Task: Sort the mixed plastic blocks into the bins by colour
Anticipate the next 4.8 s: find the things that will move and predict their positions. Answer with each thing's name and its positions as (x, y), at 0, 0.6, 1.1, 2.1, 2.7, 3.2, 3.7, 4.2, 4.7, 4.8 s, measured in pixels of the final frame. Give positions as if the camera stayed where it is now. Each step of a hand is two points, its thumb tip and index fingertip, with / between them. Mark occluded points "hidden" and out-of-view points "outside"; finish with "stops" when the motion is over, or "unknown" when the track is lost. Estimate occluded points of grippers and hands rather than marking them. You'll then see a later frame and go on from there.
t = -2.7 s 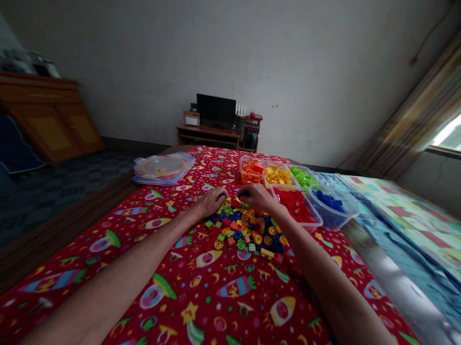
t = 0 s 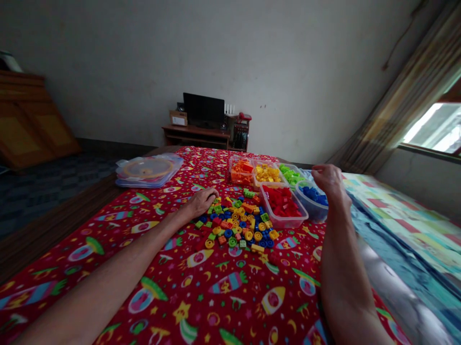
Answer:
pile of mixed plastic blocks: (238, 222) (237, 220) (236, 206) (223, 222) stops
left hand: (215, 196)/(218, 199) (284, 271)/(292, 265) (253, 227)/(252, 223) (210, 191)/(212, 197) (207, 191)/(211, 199) (208, 192)/(211, 199) (208, 192)/(211, 199) (212, 202)/(214, 201) stops
right hand: (313, 170)/(309, 168) (294, 163)/(288, 163) (279, 167)/(273, 171) (241, 207)/(235, 208) (260, 183)/(255, 182) unknown

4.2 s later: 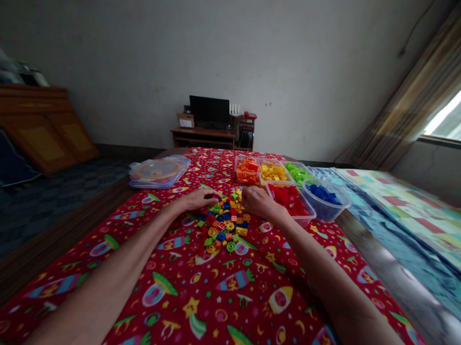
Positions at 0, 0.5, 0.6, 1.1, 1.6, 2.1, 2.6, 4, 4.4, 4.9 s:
pile of mixed plastic blocks: (225, 220) (225, 220) (225, 220) (225, 220) (225, 220) (237, 215) (248, 211) (241, 214) stops
left hand: (219, 200)/(220, 199) (221, 202)/(220, 199) (220, 203)/(221, 197) (235, 193)/(231, 186) (227, 195)/(229, 192) (221, 214)/(220, 195) (236, 239)/(238, 213) (222, 202)/(225, 202) (219, 206)/(221, 202) (209, 208)/(212, 208)
right hand: (244, 201)/(243, 201) (240, 202)/(235, 202) (239, 203)/(233, 200) (232, 201)/(229, 198) (316, 175)/(315, 173) (311, 160)/(305, 161) (268, 175)/(265, 178) (242, 195)/(241, 195) (241, 199)/(237, 200) (238, 196)/(228, 191)

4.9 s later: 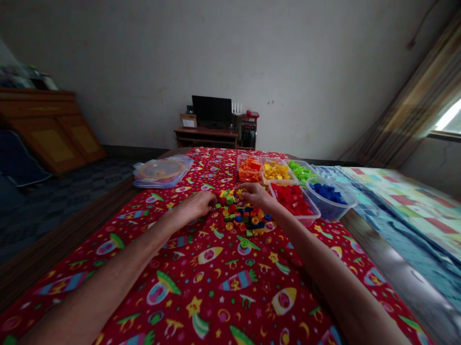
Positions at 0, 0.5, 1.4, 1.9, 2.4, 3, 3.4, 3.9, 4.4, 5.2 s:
small yellow blocks: hidden hidden hidden hidden hidden hidden hidden hidden (242, 189) (265, 171)
left hand: (211, 208)/(214, 208) (200, 209)/(204, 209) (225, 189)/(225, 190) (214, 196)/(217, 191) (229, 204)/(231, 194) (231, 200)/(234, 199) (232, 198)/(234, 203) (231, 207)/(234, 201) (231, 193)/(228, 182) (212, 192)/(215, 186)
right hand: (240, 195)/(230, 191) (233, 197)/(233, 202) (238, 196)/(235, 193) (265, 167)/(264, 162) (245, 195)/(239, 195) (244, 197)/(242, 197) (254, 190)/(251, 188) (250, 198)/(245, 198) (241, 192)/(234, 187) (267, 175)/(263, 172)

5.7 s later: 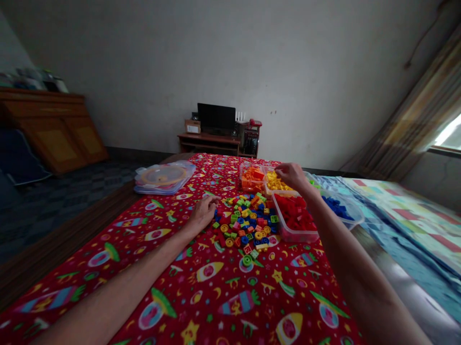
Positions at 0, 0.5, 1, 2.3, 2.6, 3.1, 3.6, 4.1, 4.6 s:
left hand: (213, 205)/(221, 200) (217, 205)/(223, 200) (229, 209)/(234, 203) (233, 213)/(237, 209) (231, 211)/(235, 209) (233, 211)/(235, 202) (227, 210)/(232, 206) (228, 215)/(232, 212) (228, 212)/(234, 214)
right hand: (278, 171)/(274, 172) (257, 204)/(250, 200) (245, 212)/(240, 209) (262, 182)/(255, 185) (262, 167)/(257, 167) (255, 215)/(249, 212) (251, 210)/(250, 210) (242, 216)/(241, 220) (251, 215)/(247, 218)

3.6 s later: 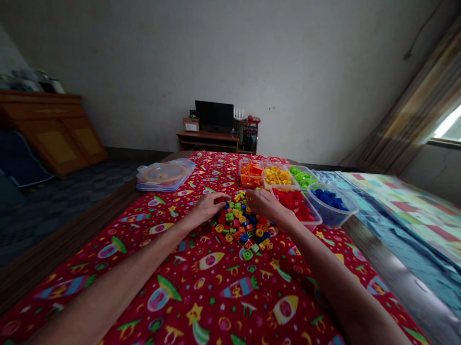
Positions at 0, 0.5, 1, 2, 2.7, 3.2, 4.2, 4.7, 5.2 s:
left hand: (227, 204)/(231, 200) (227, 208)/(232, 206) (227, 206)/(233, 208) (225, 197)/(229, 197) (223, 201)/(227, 198) (222, 202)/(227, 199) (226, 203)/(229, 202) (226, 213)/(227, 208) (232, 213)/(231, 212)
right hand: (250, 203)/(249, 203) (241, 210)/(240, 213) (250, 208)/(246, 212) (255, 198)/(252, 199) (253, 189)/(254, 191) (240, 203)/(239, 204) (254, 207)/(252, 206) (254, 210)/(250, 208) (250, 202)/(249, 199)

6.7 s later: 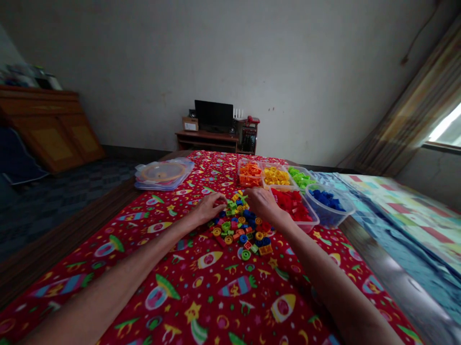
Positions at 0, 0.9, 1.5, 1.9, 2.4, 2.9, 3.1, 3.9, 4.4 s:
small green blocks: hidden (248, 192) (269, 179) hidden hidden hidden hidden hidden hidden
left hand: (226, 206)/(228, 203) (231, 196)/(228, 192) (222, 188)/(224, 189) (214, 196)/(216, 195) (225, 207)/(227, 205) (229, 214)/(230, 215) (228, 211)/(232, 210) (235, 216)/(237, 215) (237, 199)/(234, 187)
right hand: (250, 200)/(246, 201) (241, 197)/(240, 195) (264, 183)/(262, 180) (303, 166)/(306, 164) (270, 182)/(265, 184) (241, 209)/(236, 208) (249, 206)/(243, 203) (246, 203)/(246, 207) (242, 192)/(237, 199)

